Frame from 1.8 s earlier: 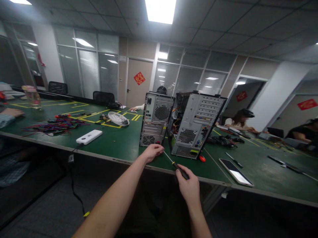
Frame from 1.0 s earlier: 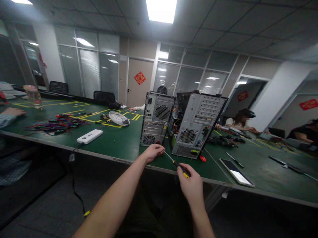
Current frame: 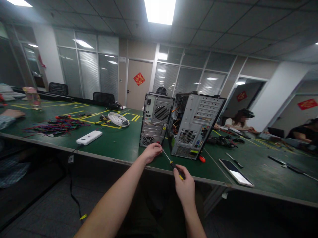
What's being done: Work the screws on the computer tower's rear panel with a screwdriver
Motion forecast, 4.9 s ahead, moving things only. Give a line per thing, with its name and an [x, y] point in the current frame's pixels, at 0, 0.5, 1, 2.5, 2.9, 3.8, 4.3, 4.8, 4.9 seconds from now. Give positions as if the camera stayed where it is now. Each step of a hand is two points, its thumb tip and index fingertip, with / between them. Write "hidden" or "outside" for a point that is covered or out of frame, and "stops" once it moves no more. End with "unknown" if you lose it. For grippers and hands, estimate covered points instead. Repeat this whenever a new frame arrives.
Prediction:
yellow and black screwdriver: [173, 165] [171, 164] [168, 160] [166, 156] stops
left hand: [165, 148]/[161, 148] [164, 146]/[161, 146] [163, 142]/[162, 142] [161, 141]/[161, 140] stops
right hand: [175, 167]/[175, 167] [172, 166]/[171, 164] [168, 165]/[167, 158] [166, 161]/[165, 154] stops

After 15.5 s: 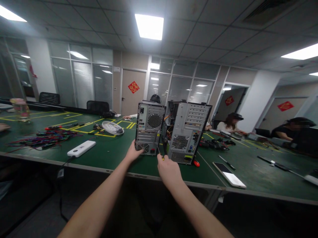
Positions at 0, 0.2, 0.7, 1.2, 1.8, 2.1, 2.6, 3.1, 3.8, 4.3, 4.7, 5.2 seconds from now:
right hand: [161, 162]/[159, 157] [160, 160]/[158, 157] [160, 161]/[162, 160] [163, 161]/[163, 159] [161, 164]/[163, 161] [160, 164]/[161, 159] [160, 164]/[161, 160] [161, 162]/[162, 161] [163, 159]/[163, 161] [163, 159]/[163, 161] [162, 158]/[165, 162] [163, 163]/[162, 158]

